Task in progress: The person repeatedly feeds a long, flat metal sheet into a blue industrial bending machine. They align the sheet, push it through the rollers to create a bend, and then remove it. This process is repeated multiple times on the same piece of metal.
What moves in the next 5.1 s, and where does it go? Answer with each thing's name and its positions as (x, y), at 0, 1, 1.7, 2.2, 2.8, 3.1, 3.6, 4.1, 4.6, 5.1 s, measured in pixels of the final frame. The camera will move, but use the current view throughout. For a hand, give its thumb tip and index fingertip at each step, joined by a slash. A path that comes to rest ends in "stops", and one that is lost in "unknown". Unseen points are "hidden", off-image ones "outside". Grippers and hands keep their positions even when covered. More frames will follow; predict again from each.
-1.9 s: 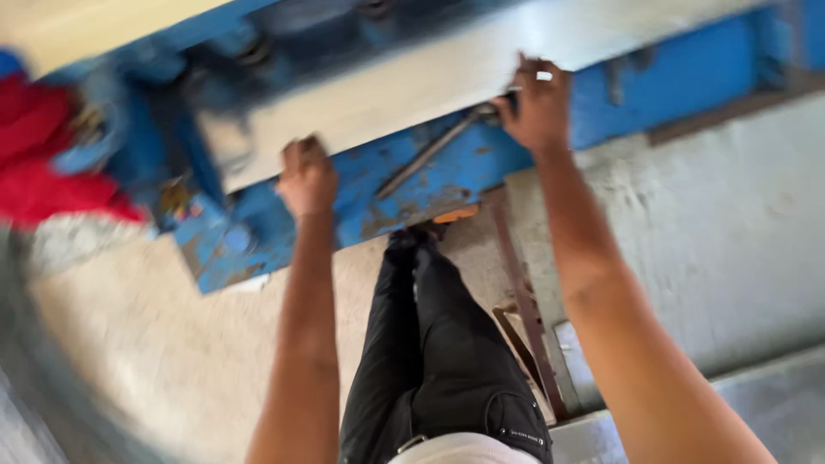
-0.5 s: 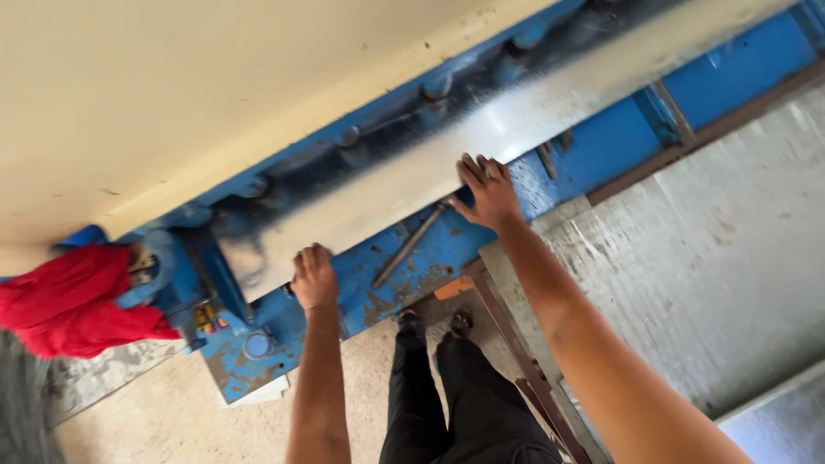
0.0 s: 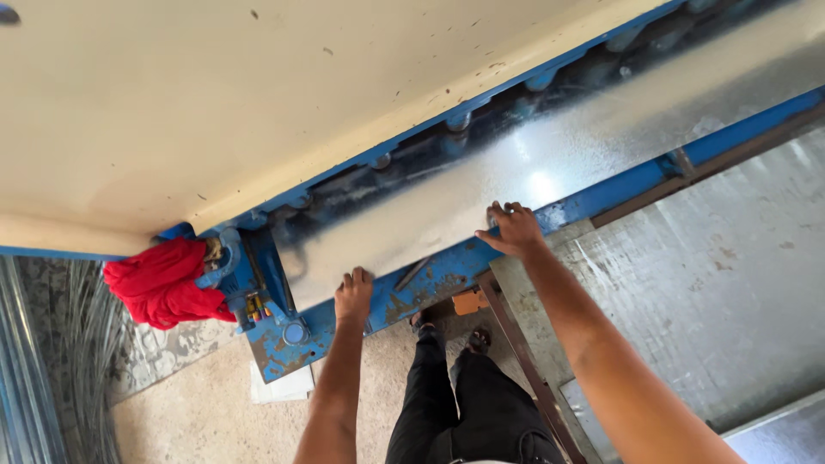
long galvanized metal sheet: (541, 161) (705, 270) outside outside hidden hidden hidden hidden hidden hidden
long galvanized metal sheet: (793, 441) (793, 441) outside (710, 446) (687, 449) outside outside outside outside outside
left hand: (360, 286)/(362, 274) (435, 368)/(441, 350) outside outside outside outside outside outside outside outside
right hand: (477, 235)/(491, 210) (550, 396)/(569, 388) outside outside outside outside outside outside outside outside

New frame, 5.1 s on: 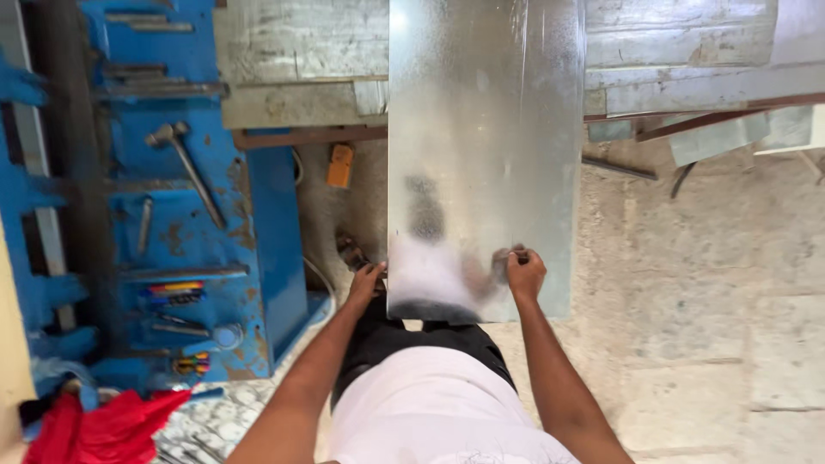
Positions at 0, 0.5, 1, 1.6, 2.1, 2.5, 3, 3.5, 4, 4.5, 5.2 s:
long galvanized metal sheet: (483, 110) (445, 107) (405, 95) (261, 67) (148, 38) (175, 31) (182, 54) (142, 55) (148, 65) (142, 69) (152, 119)
left hand: (387, 264)/(386, 268) (386, 280)/(387, 291) (317, 255)/(319, 271) (120, 260)/(106, 260) (192, 308)/(160, 312) (207, 291)/(214, 302) (203, 312)/(212, 311) (158, 314)/(167, 310) (200, 295)/(213, 300) (213, 299)/(228, 301) (230, 320)/(245, 318)
right hand: (511, 251)/(518, 252) (485, 258)/(498, 258) (429, 266)/(430, 266) (282, 267)/(292, 272) (240, 257)/(266, 263) (271, 122)/(285, 120) (253, 61)/(262, 73) (227, 78)/(242, 91) (229, 72)/(252, 89) (259, 143)/(283, 158) (243, 176)/(260, 185)

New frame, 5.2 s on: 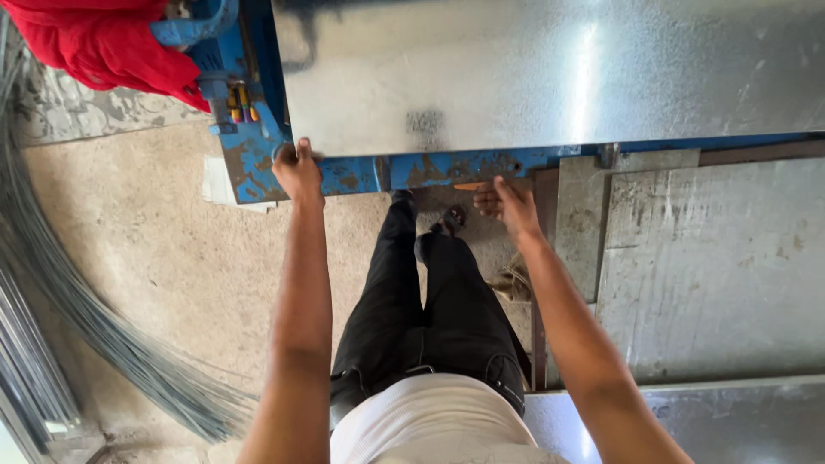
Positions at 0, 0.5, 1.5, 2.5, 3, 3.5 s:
long galvanized metal sheet: (580, 71) (582, 63) (600, 17) (545, 1) (531, 9) (525, 21)
left hand: (303, 137)/(307, 157) (312, 166)/(318, 178) (322, 97)/(317, 114) (308, 67)/(302, 93) (298, 69)/(278, 86) (296, 80)/(274, 91)
right hand: (499, 177)/(484, 187) (497, 145)/(491, 151) outside (536, 20)/outside (526, 70)/(544, 20) (587, 51)/(589, 20)

